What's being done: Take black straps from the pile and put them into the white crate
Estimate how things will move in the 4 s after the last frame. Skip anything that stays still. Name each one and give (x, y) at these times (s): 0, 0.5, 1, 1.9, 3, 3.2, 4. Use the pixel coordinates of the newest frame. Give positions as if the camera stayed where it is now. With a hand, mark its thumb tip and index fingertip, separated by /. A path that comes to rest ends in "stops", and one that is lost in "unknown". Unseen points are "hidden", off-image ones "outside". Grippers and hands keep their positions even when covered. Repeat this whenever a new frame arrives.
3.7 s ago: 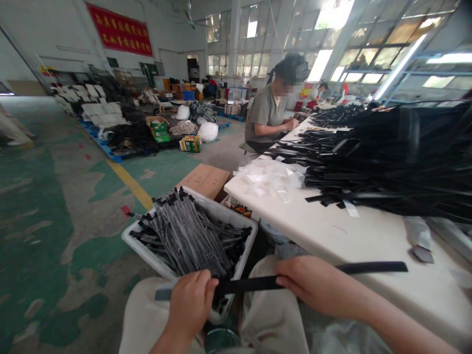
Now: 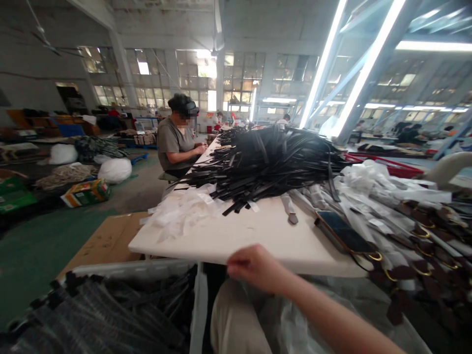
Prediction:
black strap: hidden hidden (233, 281) (221, 302) outside outside outside
right hand: (233, 264)/(230, 266) (255, 192)/(256, 190) outside outside outside outside outside

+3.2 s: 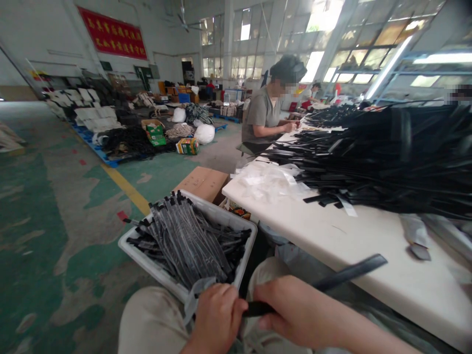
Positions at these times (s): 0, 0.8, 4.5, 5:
black strap: (262, 307) (252, 306) hidden hidden
clear plastic sleeve: (195, 298) (204, 307) hidden hidden
left hand: (233, 291)/(231, 308) (247, 282)/(248, 306) unknown
right hand: (268, 314)/(273, 315) (288, 319)/(294, 329) (354, 188)/(357, 184) (364, 188)/(367, 186)

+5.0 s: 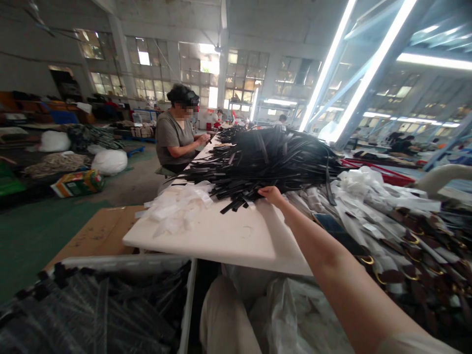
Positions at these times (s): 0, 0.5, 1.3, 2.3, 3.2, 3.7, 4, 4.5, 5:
black strap: (261, 193) (235, 281) (223, 301) (218, 312) outside outside outside outside (39, 311)
right hand: (257, 191)/(258, 188) outside outside outside outside (186, 353)/outside (127, 322)/(135, 312) unknown

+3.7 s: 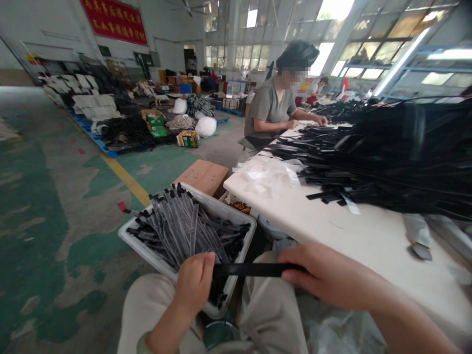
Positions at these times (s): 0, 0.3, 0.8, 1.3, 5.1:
black strap: (223, 269) (228, 237) (225, 220) (219, 191) hidden
left hand: (218, 253)/(222, 273) (211, 225)/(217, 255) (206, 188)/(235, 239) (235, 179)/(203, 170) (252, 262)/(232, 271)
right hand: (276, 271)/(277, 282) (297, 222)/(283, 220) (218, 225)/(224, 225) (214, 184)/(208, 192) (289, 272)/(278, 269)

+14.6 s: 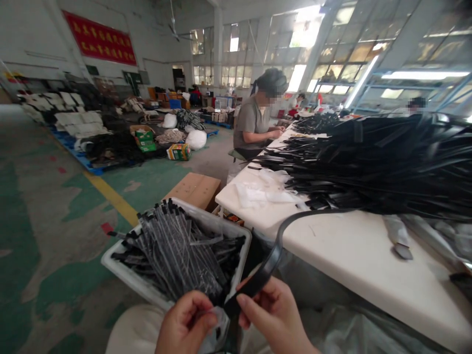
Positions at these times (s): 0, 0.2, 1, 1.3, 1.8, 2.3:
black strap: (281, 231) (280, 231) (270, 245) (285, 279) (297, 339) (271, 340)
clear plastic sleeve: (217, 323) (217, 323) (217, 325) (208, 318) (191, 303) (187, 308)
right hand: (236, 294)/(237, 294) (232, 293)/(233, 294) (247, 277)/(233, 277) (240, 304)/(233, 290) (251, 322)/(243, 314) (258, 327)/(253, 335)

